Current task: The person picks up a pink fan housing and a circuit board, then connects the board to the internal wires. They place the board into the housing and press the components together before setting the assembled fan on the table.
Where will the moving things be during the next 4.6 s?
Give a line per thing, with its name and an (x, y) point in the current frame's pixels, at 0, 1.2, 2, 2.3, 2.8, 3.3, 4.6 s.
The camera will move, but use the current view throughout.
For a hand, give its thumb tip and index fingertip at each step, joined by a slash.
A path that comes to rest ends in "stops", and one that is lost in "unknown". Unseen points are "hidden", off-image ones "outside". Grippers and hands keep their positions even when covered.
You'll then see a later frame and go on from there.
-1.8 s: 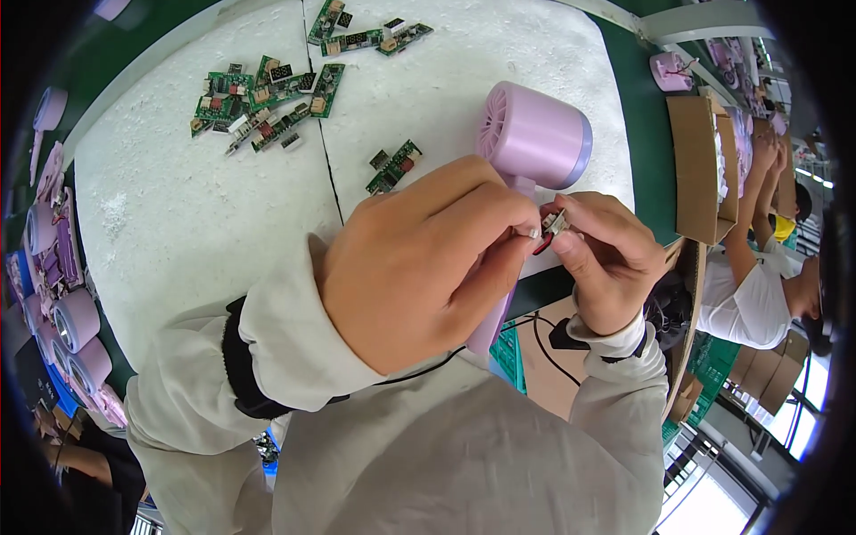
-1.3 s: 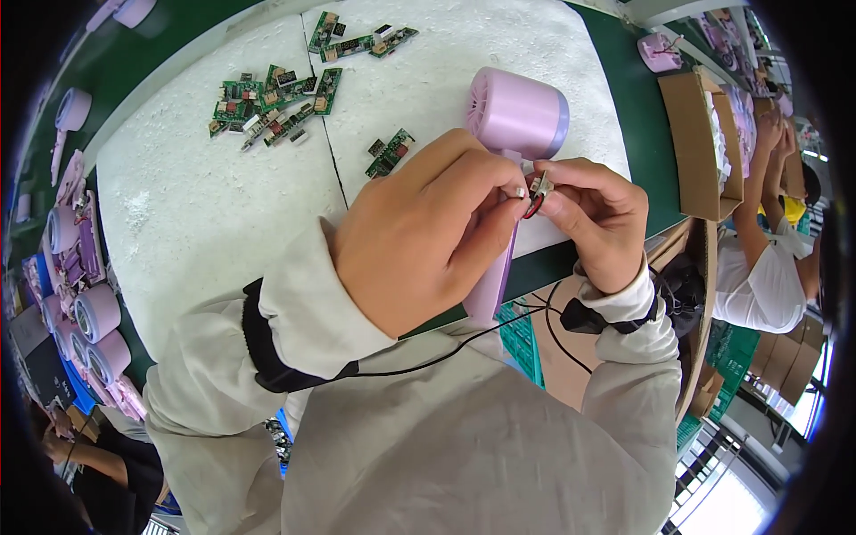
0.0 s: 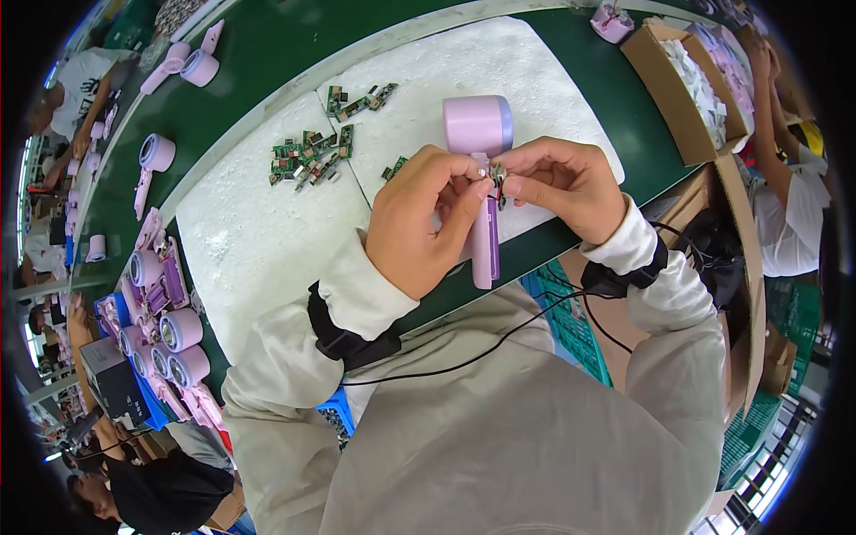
pink fan housing with purple batteries: (479, 147) (473, 157) (503, 153) (515, 163) (514, 160) (518, 156) (491, 142)
small green circuit board: (498, 174) (497, 199) (526, 176) (529, 192) (529, 186) (531, 182) (490, 186)
pink fan housing: hidden outside outside outside outside outside (555, 28)
left hand: (486, 192)/(480, 179) (483, 219)/(482, 194) (496, 206)/(497, 187) (501, 216)/(501, 197) (509, 210)/(504, 191) (507, 206)/(509, 185) (484, 214)/(464, 204)
right hand: (512, 189)/(497, 165) (505, 209)/(513, 186) (538, 31)/(545, 19) outside (508, 2)/outside (529, 15)/outside (473, 148)/(481, 89)

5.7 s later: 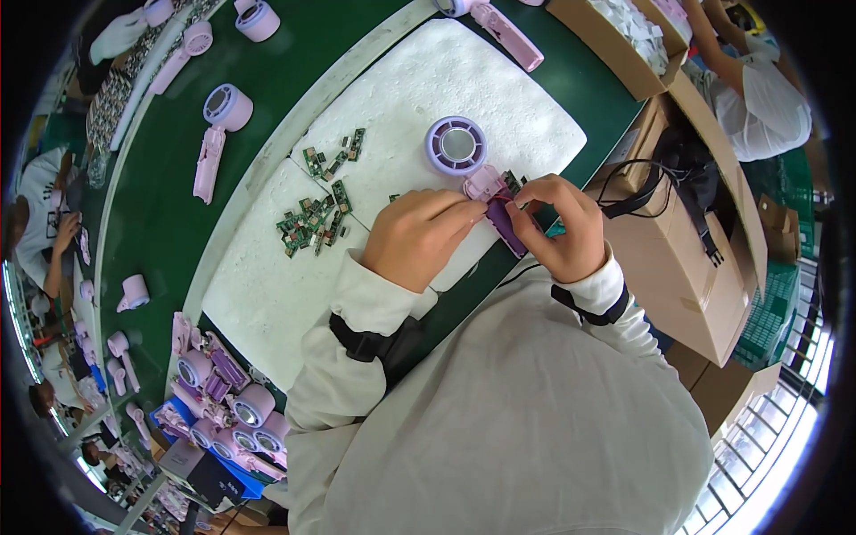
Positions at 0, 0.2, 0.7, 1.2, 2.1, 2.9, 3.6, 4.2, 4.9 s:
pink fan housing with purple batteries: (467, 166) (458, 177) (468, 183) (461, 171) (464, 177) (459, 169) stops
small green circuit board: (514, 185) (509, 188) (505, 196) (512, 184) (506, 201) (492, 198) (475, 197) (482, 196) (488, 187)
left hand: (472, 222)/(479, 205) (489, 223)/(488, 209) (492, 232)/(492, 220) (488, 221)/(485, 210) (486, 227)/(487, 213) (467, 220)/(469, 206) (473, 216)/(470, 204) (478, 216)/(474, 203) (479, 213)/(479, 199)
right hand: (515, 216)/(521, 197) (513, 216)/(515, 199) (524, 222)/(514, 204) (526, 209)/(517, 175) (503, 226)/(518, 186) (483, 220)/(513, 177) (505, 212)/(497, 191) (511, 211)/(506, 194) (507, 203)/(495, 182)

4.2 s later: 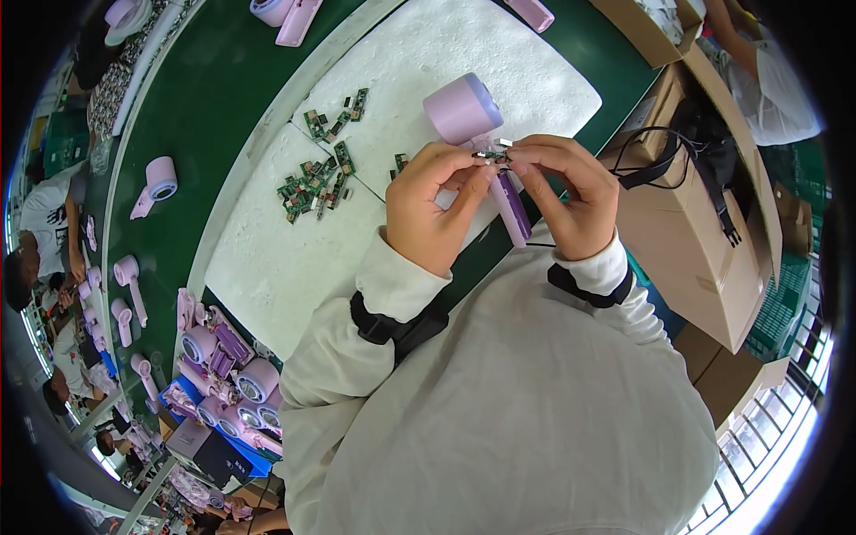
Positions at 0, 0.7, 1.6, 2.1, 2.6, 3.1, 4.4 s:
pink fan housing with purple batteries: (471, 127) (491, 131) (529, 114) (502, 136) (483, 128) (502, 129) (454, 114)
small green circuit board: (492, 155) (492, 144) (463, 143) (440, 185) (443, 176) (446, 175) (464, 177)
left hand: (488, 176)/(484, 163) (489, 173)/(489, 158) (471, 177)/(469, 154) (445, 186)/(451, 160) (444, 178)/(447, 159) (454, 188)/(451, 167) (455, 201)/(458, 175)
right hand: (523, 171)/(517, 153) (518, 163)/(505, 142) (512, 154)/(502, 136) (486, 193)/(472, 172) (485, 197)/(462, 182) (493, 186)/(493, 167) (480, 193)/(487, 177)

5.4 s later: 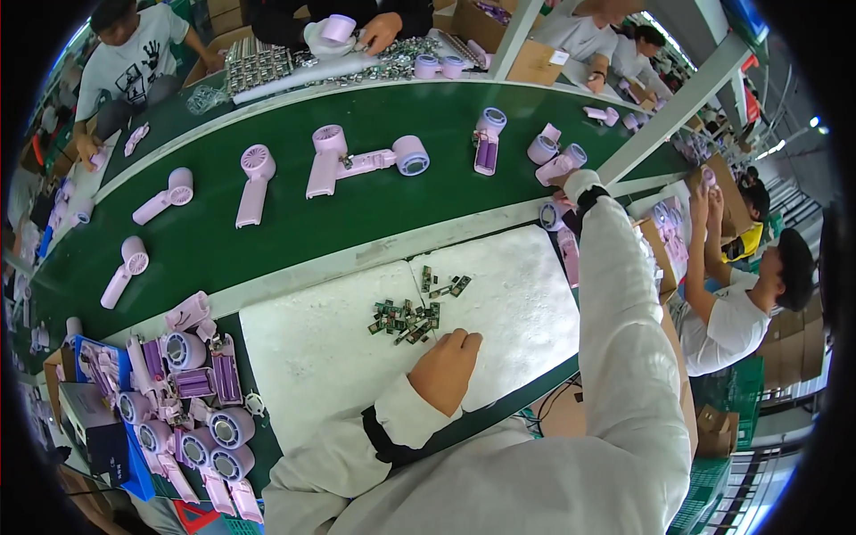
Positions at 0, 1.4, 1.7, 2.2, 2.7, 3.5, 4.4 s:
pink fan housing: (566, 162) (497, 331) (493, 329) (500, 326) (505, 330) (502, 337) (500, 329)
small green circuit board: hidden (486, 403) (466, 349) (474, 341) (487, 353) (485, 364) (485, 343)
left hand: (465, 362)/(475, 347) (478, 413)/(488, 401) (464, 352)/(471, 335) (466, 352)/(473, 328) (468, 360)/(479, 343) (473, 366)/(483, 354) (474, 349)/(482, 330)
right hand: (545, 177)/(552, 187) (485, 362)/(480, 349) (484, 358)/(483, 344) (487, 353)/(490, 341) (496, 357)/(498, 346) (487, 366)/(501, 357) (506, 348)/(504, 336)

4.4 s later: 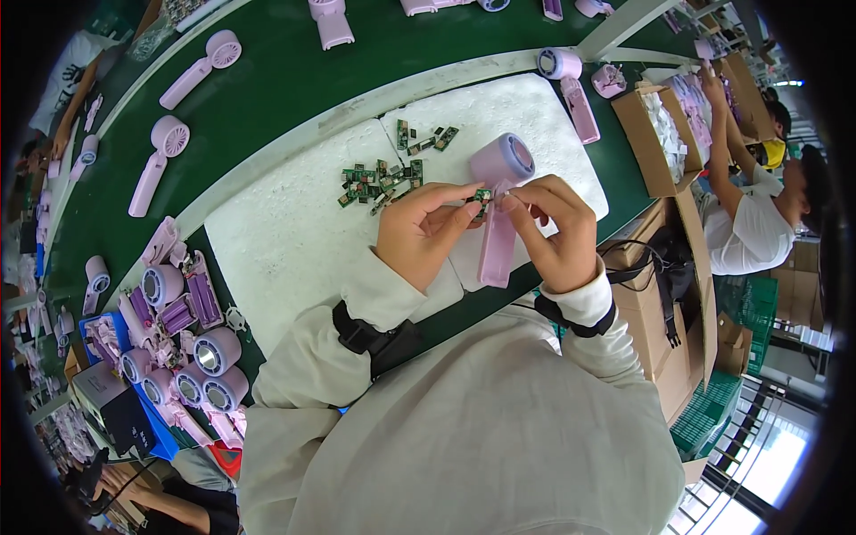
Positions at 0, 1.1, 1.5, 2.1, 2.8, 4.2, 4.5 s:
pink fan housing: (502, 182) (501, 179) (496, 175) (471, 18) outside hidden hidden
pink fan housing: (484, 3) (484, 3) (484, 3) (484, 3) outside (490, 189) (493, 192)
small green circuit board: hidden hidden hidden hidden (384, 183) (491, 274) (479, 301)
left hand: (472, 209)/(480, 186) (472, 216)/(486, 188) (471, 215)/(484, 179) (407, 181)/(399, 167) (403, 169)/(399, 143) (479, 286)/(495, 267) (480, 310)/(490, 293)
right hand: (512, 209)/(508, 194) (507, 210)/(504, 196) (504, 206)/(502, 195) (492, 2)/outside (536, 3)/(536, 0) (509, 272)/(507, 299) (506, 242)/(504, 234)

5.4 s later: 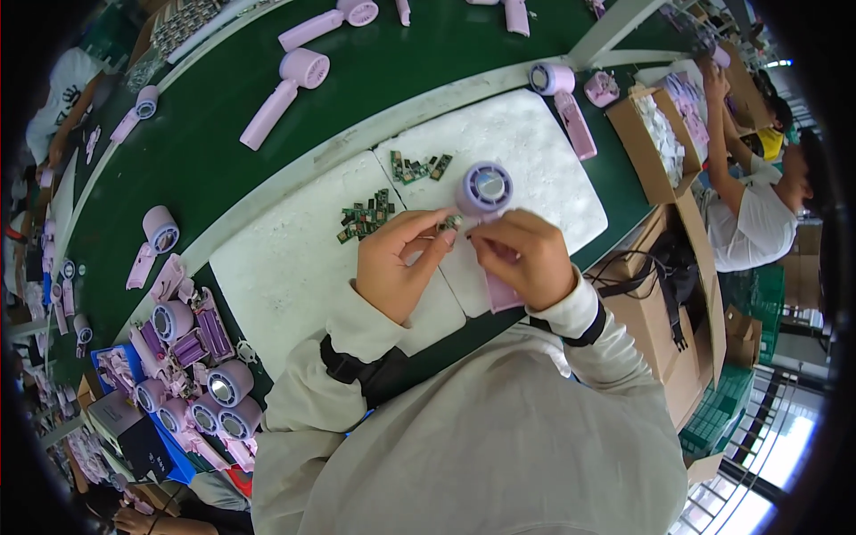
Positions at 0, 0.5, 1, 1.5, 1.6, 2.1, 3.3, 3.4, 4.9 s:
small green circuit board: (449, 223) (457, 220) (460, 221) (464, 216) (464, 217) (458, 226) (464, 222) (465, 222) (471, 231)
left hand: (449, 241)/(453, 212) (449, 235)/(454, 208) (449, 236)/(457, 210) (448, 240)/(460, 207) (446, 242)/(455, 208) (451, 234)/(455, 211) (454, 236)/(460, 211) (453, 237)/(460, 212) (451, 256)/(468, 228)
right hand: (482, 249)/(477, 234) (482, 230)/(480, 215) (484, 237)/(481, 223) (474, 240)/(472, 227) (475, 242)/(472, 225) (489, 256)/(478, 235) (488, 228)/(485, 216) (488, 229)/(485, 216) (485, 248)/(483, 235)

